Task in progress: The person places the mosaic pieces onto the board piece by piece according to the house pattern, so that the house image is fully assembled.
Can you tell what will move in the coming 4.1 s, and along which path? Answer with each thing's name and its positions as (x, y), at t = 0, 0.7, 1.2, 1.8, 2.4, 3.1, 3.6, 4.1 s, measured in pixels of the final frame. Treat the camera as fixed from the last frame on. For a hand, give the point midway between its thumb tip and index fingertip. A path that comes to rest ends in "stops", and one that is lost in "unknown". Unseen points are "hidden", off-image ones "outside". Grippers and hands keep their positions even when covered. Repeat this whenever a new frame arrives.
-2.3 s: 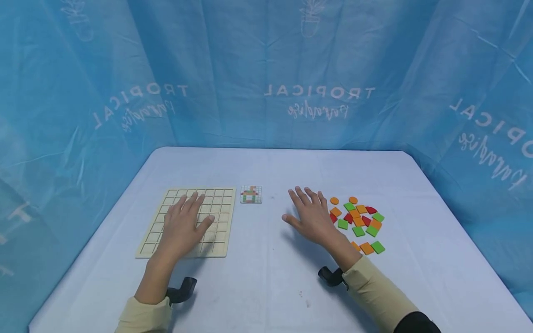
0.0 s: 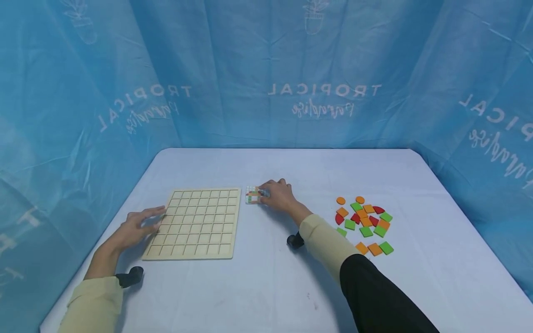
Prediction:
cream grid board: (194, 223) (194, 223) (208, 224) (240, 225) (267, 225) (280, 225) stops
house pattern card: (257, 195) (257, 196) (273, 196) (296, 196) (317, 197) (329, 198) stops
left hand: (159, 218) (157, 222) (170, 224) (200, 223) (226, 222) (239, 221) stops
right hand: (254, 193) (255, 196) (271, 197) (295, 198) (314, 199) (327, 199) stops

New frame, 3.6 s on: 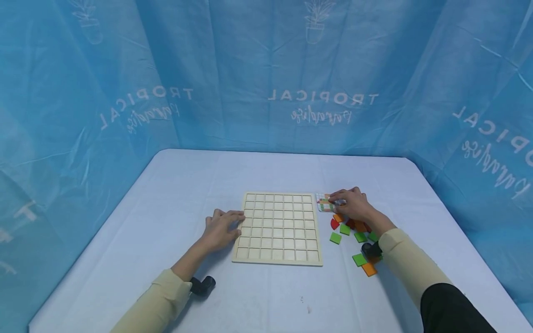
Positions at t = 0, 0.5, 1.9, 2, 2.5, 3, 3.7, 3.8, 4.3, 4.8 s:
green square tile: (336, 238) (336, 238) (336, 238) (336, 238) (336, 237) (336, 237) (321, 229) (310, 226) (276, 227) (261, 228)
right hand: (324, 204) (325, 204) (331, 231) (330, 233) (328, 236) (328, 237) (313, 230) (303, 227) (270, 227) (254, 228)

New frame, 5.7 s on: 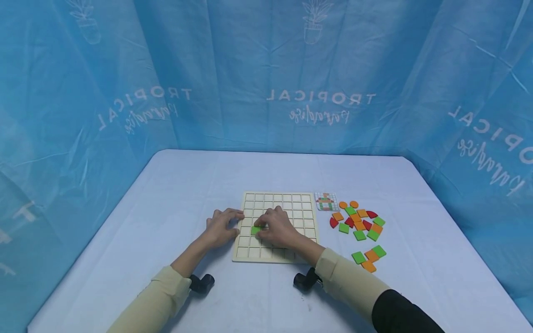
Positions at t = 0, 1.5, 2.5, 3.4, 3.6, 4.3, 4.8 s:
green square tile: (344, 228) (344, 228) (343, 230) (286, 224) (273, 228) (256, 239) (255, 240)
right hand: (250, 230) (334, 225) (334, 230) (279, 225) (265, 229) (248, 240) (247, 240)

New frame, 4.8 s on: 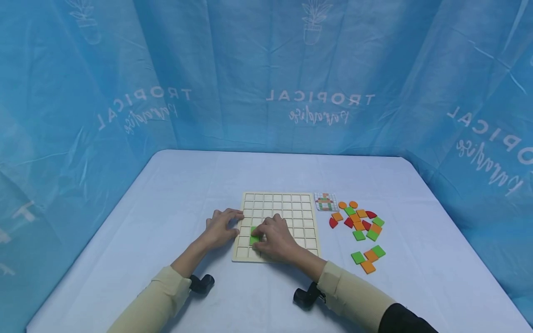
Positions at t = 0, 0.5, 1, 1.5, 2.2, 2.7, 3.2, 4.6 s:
green square tile: (359, 236) (359, 236) (359, 236) (359, 236) (359, 238) (358, 238) (316, 232) (254, 251)
right hand: (247, 240) (262, 231) (318, 226) (348, 233) (349, 237) (348, 238) (307, 233) (245, 251)

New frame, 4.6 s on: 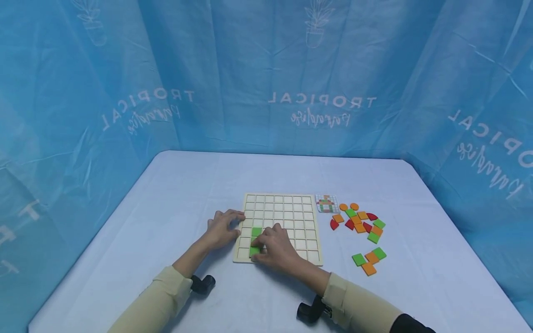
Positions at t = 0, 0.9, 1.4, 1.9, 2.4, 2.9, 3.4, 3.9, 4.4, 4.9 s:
orange square tile: (338, 218) (338, 218) (338, 218) (338, 218) (340, 220) (339, 220) (339, 219) (310, 230) (276, 245) (267, 252)
right hand: (246, 252) (270, 242) (326, 234) (331, 216) (333, 218) (333, 218) (332, 217) (302, 230) (269, 245) (260, 251)

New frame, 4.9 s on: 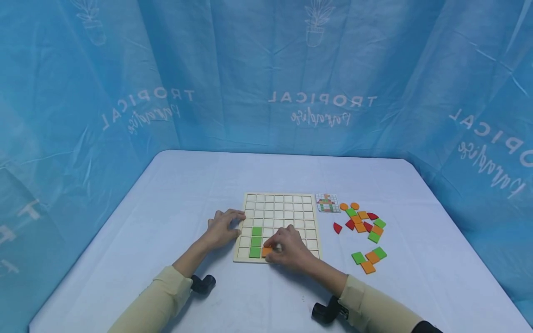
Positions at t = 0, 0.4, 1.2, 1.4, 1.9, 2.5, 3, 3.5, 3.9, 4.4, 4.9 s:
orange square tile: (361, 228) (361, 228) (361, 228) (361, 228) (361, 228) (360, 231) (361, 232) (337, 229) (295, 242) (280, 251) (278, 253)
right hand: (260, 251) (260, 253) (294, 233) (319, 226) (348, 225) (351, 230) (351, 231) (326, 228) (285, 242) (269, 251) (268, 252)

